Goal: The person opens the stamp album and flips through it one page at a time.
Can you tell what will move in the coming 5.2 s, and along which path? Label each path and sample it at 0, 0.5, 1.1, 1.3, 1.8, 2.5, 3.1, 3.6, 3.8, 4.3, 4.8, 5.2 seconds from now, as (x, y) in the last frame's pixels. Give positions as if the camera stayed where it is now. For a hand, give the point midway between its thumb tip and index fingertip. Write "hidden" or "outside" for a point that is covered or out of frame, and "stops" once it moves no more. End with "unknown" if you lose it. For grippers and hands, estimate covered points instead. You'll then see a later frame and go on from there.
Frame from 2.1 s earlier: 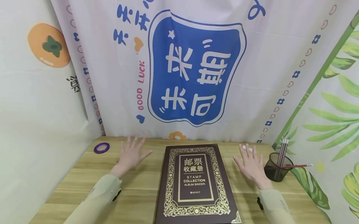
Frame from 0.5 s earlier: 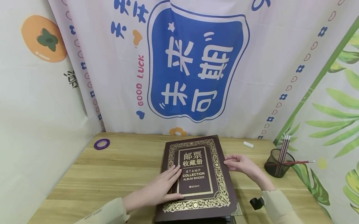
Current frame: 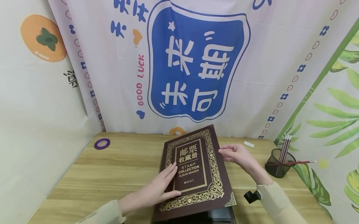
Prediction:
brown stamp album binder: (192, 171) (188, 172) (183, 178) (180, 180) (177, 181) (168, 181) (161, 181) (163, 182) stops
left hand: (174, 178) (172, 167) (169, 151) (169, 144) (168, 140) (123, 138) (95, 147) (88, 159) (87, 164) (93, 180) (100, 179) (127, 173)
right hand: (215, 149) (201, 138) (181, 143) (174, 144) (171, 147) (201, 159) (213, 176) (216, 176) stops

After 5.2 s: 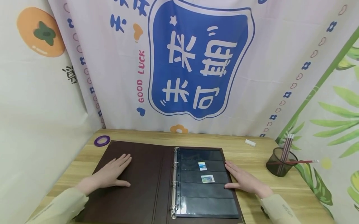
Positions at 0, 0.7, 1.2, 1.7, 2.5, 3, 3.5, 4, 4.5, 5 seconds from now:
left hand: (127, 171) (152, 176) stops
right hand: (219, 175) (220, 174) (216, 162) (213, 155) stops

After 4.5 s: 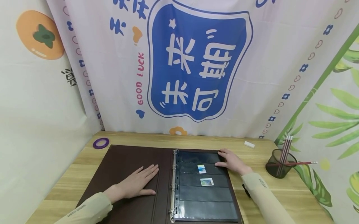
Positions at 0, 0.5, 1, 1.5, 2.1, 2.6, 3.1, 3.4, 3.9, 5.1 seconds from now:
black album page with two blue-white stamps: (204, 184) (203, 184) (204, 184) (204, 182) (204, 176) (203, 171) (197, 167) (193, 167) (191, 166) (171, 167)
right hand: (212, 158) (210, 159) (212, 156) (219, 166) (221, 154) (217, 144) (208, 136) (197, 135) (193, 135) (166, 151)

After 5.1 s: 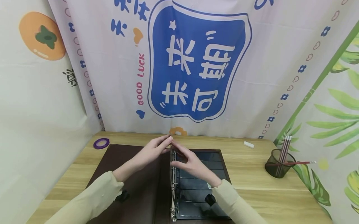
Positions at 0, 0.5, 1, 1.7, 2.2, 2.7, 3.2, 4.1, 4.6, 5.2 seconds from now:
black album page with two blue-white stamps: (171, 167) (161, 167) (146, 172) (145, 180) stops
left hand: (166, 137) (149, 137) (129, 148) (120, 168) (123, 170) (130, 171) (131, 173) (131, 173) unknown
right hand: (166, 150) (177, 152) (201, 157) (210, 159) (210, 160) (210, 160) (210, 160) (210, 162) (211, 159) (217, 163)

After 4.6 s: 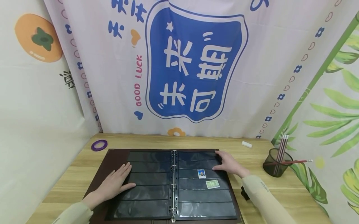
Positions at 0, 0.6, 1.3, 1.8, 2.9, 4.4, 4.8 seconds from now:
black album page with blue and green stamps: (203, 184) (203, 182) (203, 173) (196, 169) (186, 167) (170, 167) (159, 167)
right hand: (209, 159) (215, 163) (209, 142) (200, 134) (186, 146) (167, 151) (174, 151)

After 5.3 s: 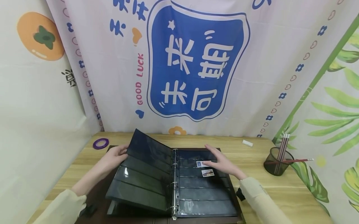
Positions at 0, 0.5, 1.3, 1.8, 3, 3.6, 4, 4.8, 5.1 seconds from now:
black album page with blue and green stamps: (144, 174) (144, 179) (146, 182) stops
black album page with two wide stamps: (204, 181) (204, 181) (204, 181) (204, 181) (204, 182) (204, 181) (205, 180) (204, 171) (202, 169)
left hand: (125, 149) (119, 163) (126, 171) (133, 175) stops
right hand: (199, 153) (206, 157) (208, 159) (209, 161) (208, 162) (215, 157) (217, 164) (214, 145) (211, 138)

